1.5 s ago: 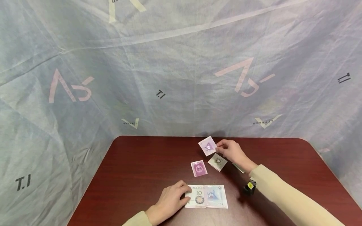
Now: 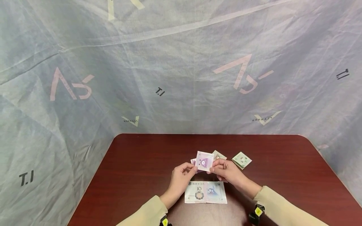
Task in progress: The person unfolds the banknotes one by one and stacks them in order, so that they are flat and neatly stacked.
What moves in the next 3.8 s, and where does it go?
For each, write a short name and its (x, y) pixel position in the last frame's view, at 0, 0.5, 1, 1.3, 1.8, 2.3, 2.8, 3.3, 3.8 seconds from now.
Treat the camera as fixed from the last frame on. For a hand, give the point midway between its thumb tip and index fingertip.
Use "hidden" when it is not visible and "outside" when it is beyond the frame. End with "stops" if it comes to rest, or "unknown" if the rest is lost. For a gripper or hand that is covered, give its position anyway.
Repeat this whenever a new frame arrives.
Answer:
light purple 5 banknote: (204, 161) (205, 165) (205, 166) (206, 167) (206, 168) (207, 169) (208, 170) (207, 164) (211, 162)
right hand: (212, 170) (212, 159) (212, 164) (213, 164) (213, 165) (214, 168) (219, 166) (220, 162) (222, 160)

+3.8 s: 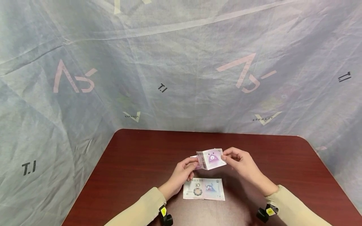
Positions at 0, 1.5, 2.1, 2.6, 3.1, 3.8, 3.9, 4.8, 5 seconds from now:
light purple 5 banknote: (210, 159) (206, 169) (205, 184) (204, 187) stops
left hand: (199, 163) (191, 169) (191, 186) (190, 189) stops
right hand: (222, 158) (222, 171) (219, 186) (218, 189) (218, 190) (217, 190) (217, 190) (244, 157) (246, 156)

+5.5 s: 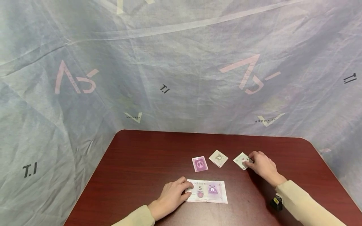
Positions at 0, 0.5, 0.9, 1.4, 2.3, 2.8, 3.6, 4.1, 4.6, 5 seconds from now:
pale green 2 banknote: (242, 161) (242, 161) (242, 158) (237, 159) (220, 173) (217, 179) (212, 169) (210, 164) (209, 163) (207, 162)
left hand: (192, 191) (192, 192) (192, 192) (192, 192) (204, 172) (207, 175) (203, 169) (201, 167) stops
right hand: (248, 162) (248, 159) (249, 155) (243, 153) (222, 165) (217, 171) (221, 163) (221, 162) (217, 165) (216, 162)

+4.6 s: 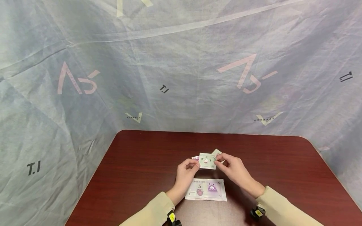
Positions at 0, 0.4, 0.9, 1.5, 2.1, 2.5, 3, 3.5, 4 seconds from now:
left hand: (200, 165) (199, 165) (200, 164) (201, 165) (198, 163) (201, 164) (198, 165) (194, 161) (195, 164)
right hand: (216, 163) (215, 160) (215, 162) (216, 162) (221, 163) (222, 166) (226, 164) stops

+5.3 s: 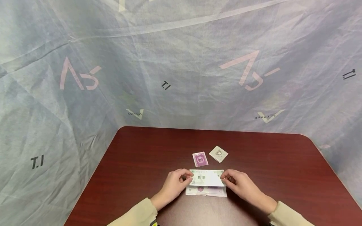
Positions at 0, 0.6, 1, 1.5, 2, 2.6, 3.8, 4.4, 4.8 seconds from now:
right hand: (223, 180) (220, 186) (221, 186) (220, 187) (220, 187) (223, 180) (225, 156) stops

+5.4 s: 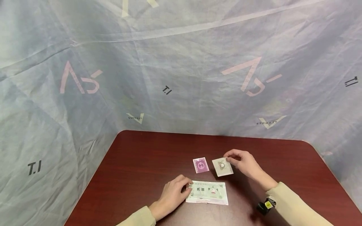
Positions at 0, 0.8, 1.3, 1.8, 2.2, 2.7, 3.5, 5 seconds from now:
beige 1 banknote: (222, 166) (214, 183) (213, 174) (207, 165) (206, 164) (205, 160) (207, 161) (207, 165)
left hand: (192, 187) (206, 179) (204, 176) (202, 170) (201, 168) (199, 167) (202, 167) (192, 166)
right hand: (226, 159) (213, 173) (213, 162) (216, 161) (215, 166) (213, 166) (216, 164) (225, 167)

